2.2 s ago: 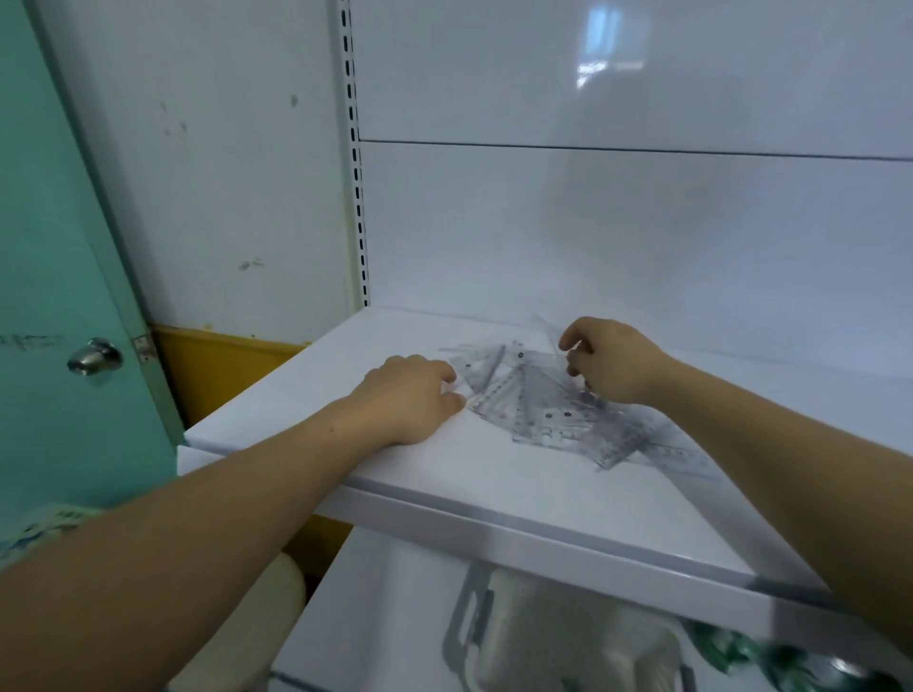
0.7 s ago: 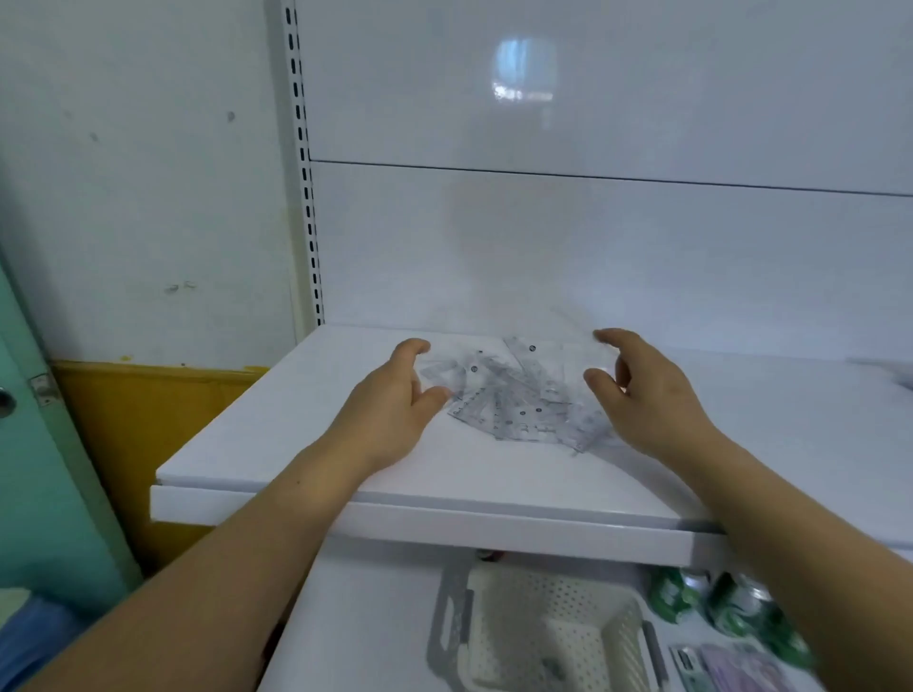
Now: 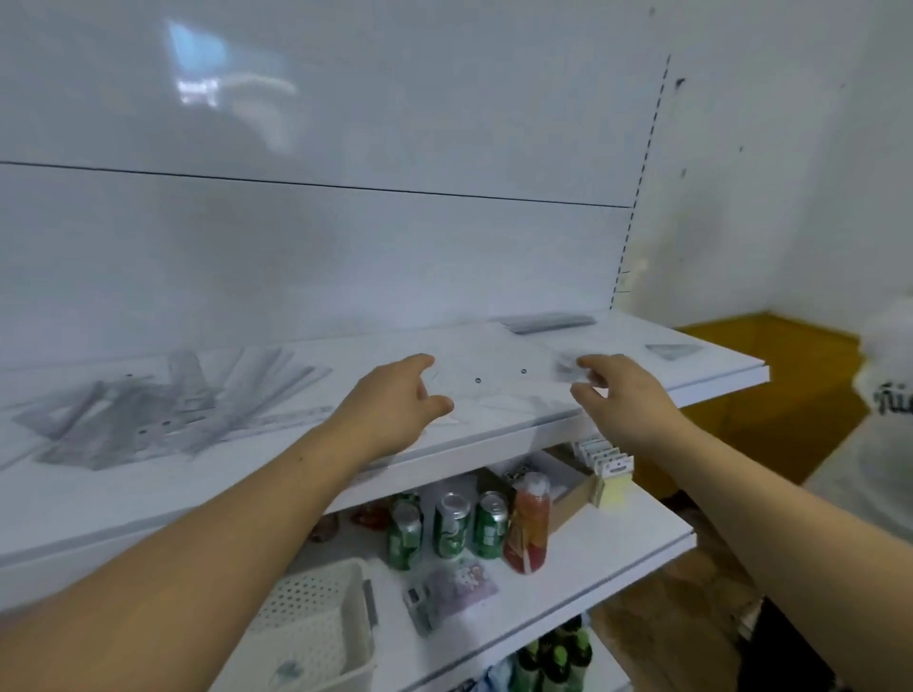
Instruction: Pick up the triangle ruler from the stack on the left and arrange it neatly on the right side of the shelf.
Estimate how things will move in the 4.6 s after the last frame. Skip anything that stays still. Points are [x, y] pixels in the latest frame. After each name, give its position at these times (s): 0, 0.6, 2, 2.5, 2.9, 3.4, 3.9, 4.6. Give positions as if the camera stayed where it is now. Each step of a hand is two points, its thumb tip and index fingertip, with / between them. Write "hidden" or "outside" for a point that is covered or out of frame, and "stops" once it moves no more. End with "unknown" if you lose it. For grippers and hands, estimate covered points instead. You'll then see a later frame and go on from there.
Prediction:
clear triangle ruler: [468, 378] [606, 355] [582, 358] hidden hidden hidden hidden hidden
clear triangle ruler: [539, 371] [682, 365] [667, 352] hidden hidden hidden hidden hidden
left hand: [453, 390]/[434, 345] [605, 360]/[570, 337] [594, 366]/[553, 360] [582, 363]/[538, 340] [409, 410]/[363, 388] [50, 469]/outside [66, 435]/[53, 416] [6, 440]/outside
right hand: [572, 379]/[577, 352] [716, 367]/[714, 348] [691, 350]/[679, 342] [636, 334]/[624, 314] [454, 335]/[441, 310] [171, 395]/[178, 363] [121, 403]/[113, 398] [190, 351]/[171, 357]

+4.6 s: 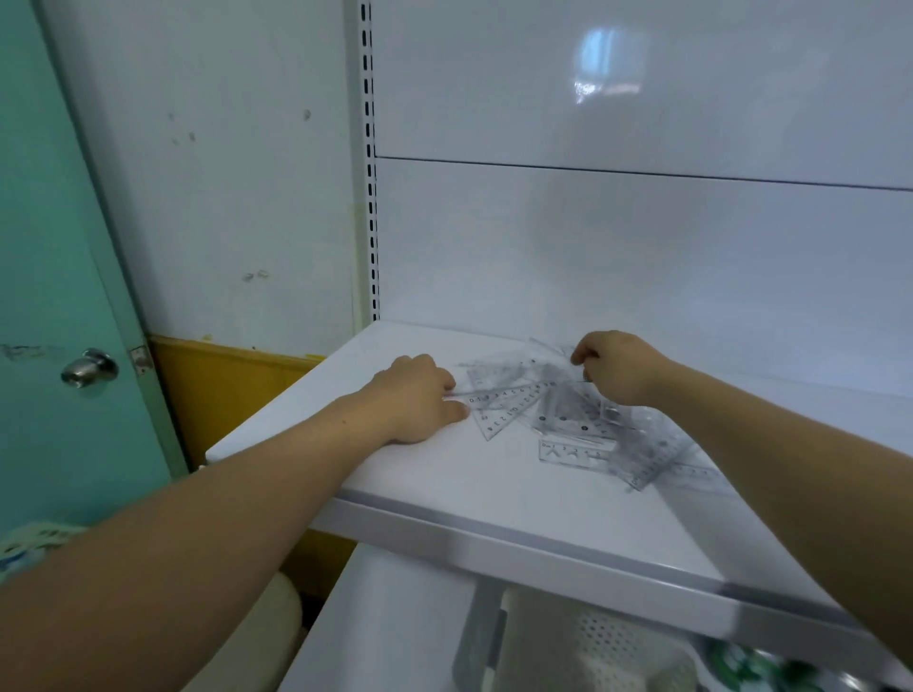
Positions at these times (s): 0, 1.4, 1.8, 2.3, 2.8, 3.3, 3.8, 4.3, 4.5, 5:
clear triangle ruler: [471, 382] [479, 382] [471, 334] [528, 358] outside outside outside outside outside hidden
clear triangle ruler: [559, 360] [547, 375] [552, 321] [655, 338] outside hidden outside outside outside hidden
left hand: [467, 401]/[452, 381] [450, 395]/[455, 392] [446, 340]/[446, 330] [522, 352]/[506, 327] outside outside outside outside outside outside
right hand: [598, 357]/[573, 357] [549, 379]/[558, 360] [558, 334]/[571, 295] [666, 362]/[697, 318] outside unknown

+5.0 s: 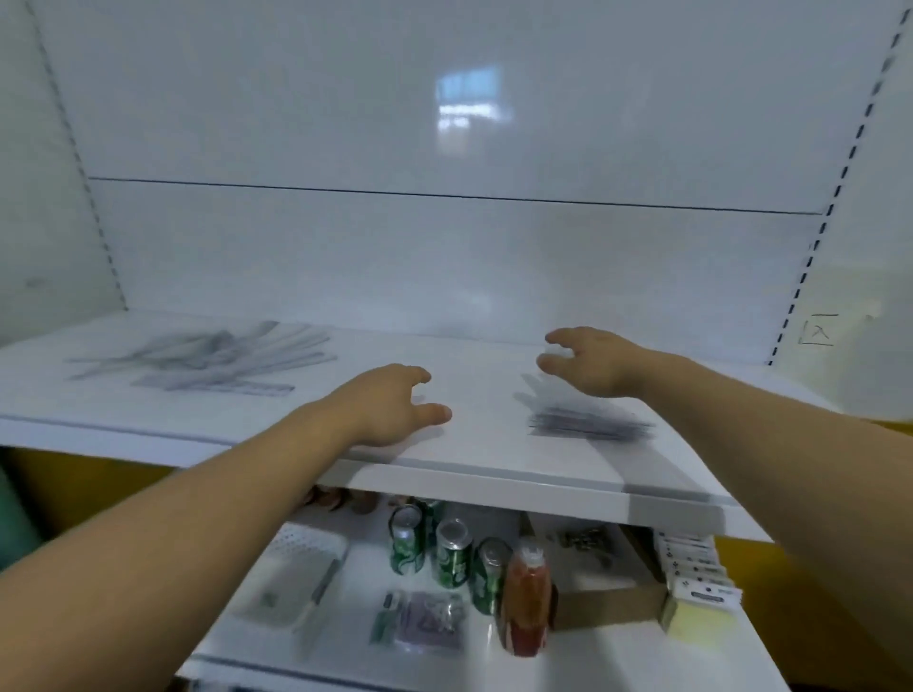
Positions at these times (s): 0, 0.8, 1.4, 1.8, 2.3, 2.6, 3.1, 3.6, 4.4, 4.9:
clear triangle ruler with black numbers: hidden hidden [169, 338] [196, 319] [232, 321] [217, 303] [188, 270] [208, 297] [704, 571] [772, 453]
clear triangle ruler: hidden hidden hidden hidden [162, 345] [140, 316] [128, 291] [139, 314] [492, 476] [602, 410]
left hand: [453, 406]/[431, 366] [40, 390]/[41, 367] [125, 353]/[132, 339] [123, 346]/[138, 345] [159, 362]/[168, 339] [127, 327]/[128, 300] [126, 313]/[117, 262] [121, 321]/[136, 269] [470, 495]/[488, 412] [596, 409]/[589, 357]
right hand: [535, 356]/[546, 334] [135, 360]/[182, 334] [179, 336]/[195, 338] [220, 315]/[215, 315] [228, 328]/[251, 316] [219, 318]/[242, 294] [195, 290]/[211, 264] [204, 320]/[230, 288] [712, 637]/[805, 590] [797, 476]/[845, 451]

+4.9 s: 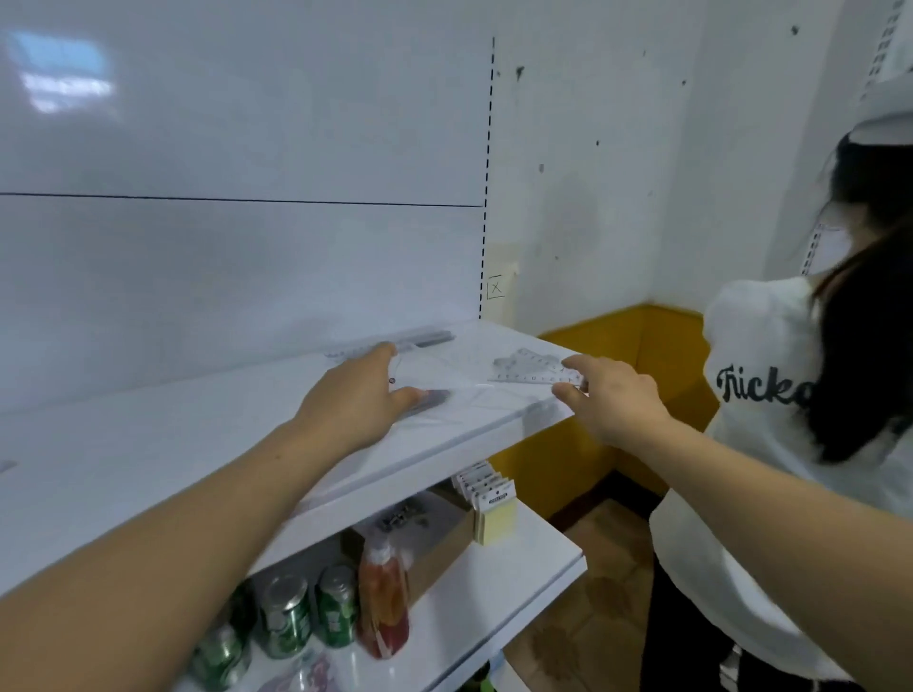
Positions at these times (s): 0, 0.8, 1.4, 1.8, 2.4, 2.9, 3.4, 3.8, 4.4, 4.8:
clear triangle ruler: [428, 382] [498, 344] [524, 361] [523, 363] hidden hidden hidden hidden hidden hidden
left hand: [428, 383]/[398, 342] [500, 350]/[475, 347] [540, 362]/[493, 362] [531, 367]/[497, 368] [356, 397]/[316, 359] outside outside outside outside outside
right hand: [553, 377]/[563, 353] [545, 353]/[532, 336] [552, 350]/[554, 338] [553, 347]/[547, 345] [357, 322]/[354, 305] outside outside outside outside outside

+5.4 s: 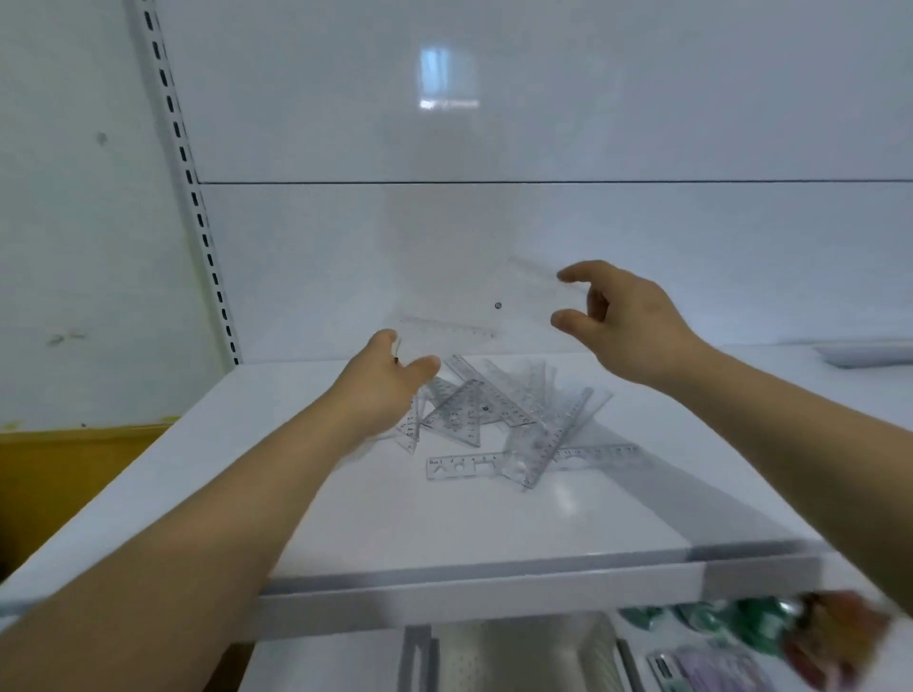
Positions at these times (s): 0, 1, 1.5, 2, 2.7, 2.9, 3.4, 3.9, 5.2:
clear triangle ruler: [435, 342] outside outside outside outside outside hidden hidden hidden
clear triangle ruler: [522, 295] outside outside outside outside outside hidden hidden hidden
left hand: [433, 346]/[403, 324] outside outside outside outside outside outside [711, 542]/[614, 471] [402, 385]/[400, 388]
right hand: [555, 307]/[557, 271] outside outside outside outside outside outside [745, 407]/[709, 362] [484, 371]/[480, 378]

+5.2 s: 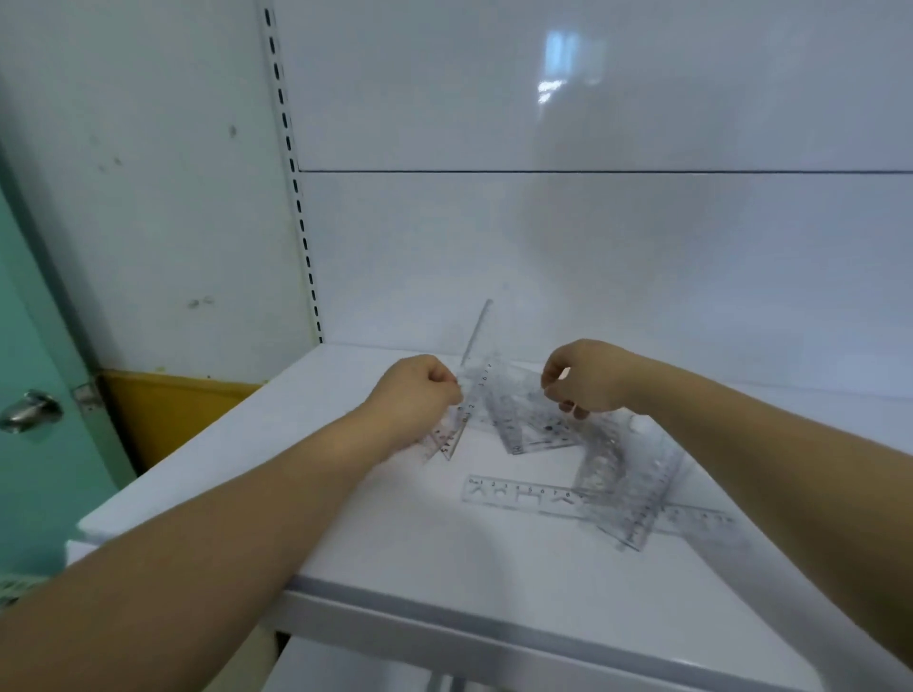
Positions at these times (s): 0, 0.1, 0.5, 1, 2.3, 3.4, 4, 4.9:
clear triangle ruler: [475, 357] [472, 330] [434, 370] [587, 410] outside outside outside outside
clear straight ruler: [531, 377] [523, 361] [542, 348] [720, 401] outside outside outside outside
left hand: [456, 390]/[453, 393] [451, 374]/[439, 371] [384, 355]/[409, 327] [571, 429]/[559, 352] outside outside outside outside
right hand: [550, 386]/[545, 393] [548, 366]/[546, 376] [554, 363]/[565, 330] [789, 458]/[793, 388] outside outside outside outside

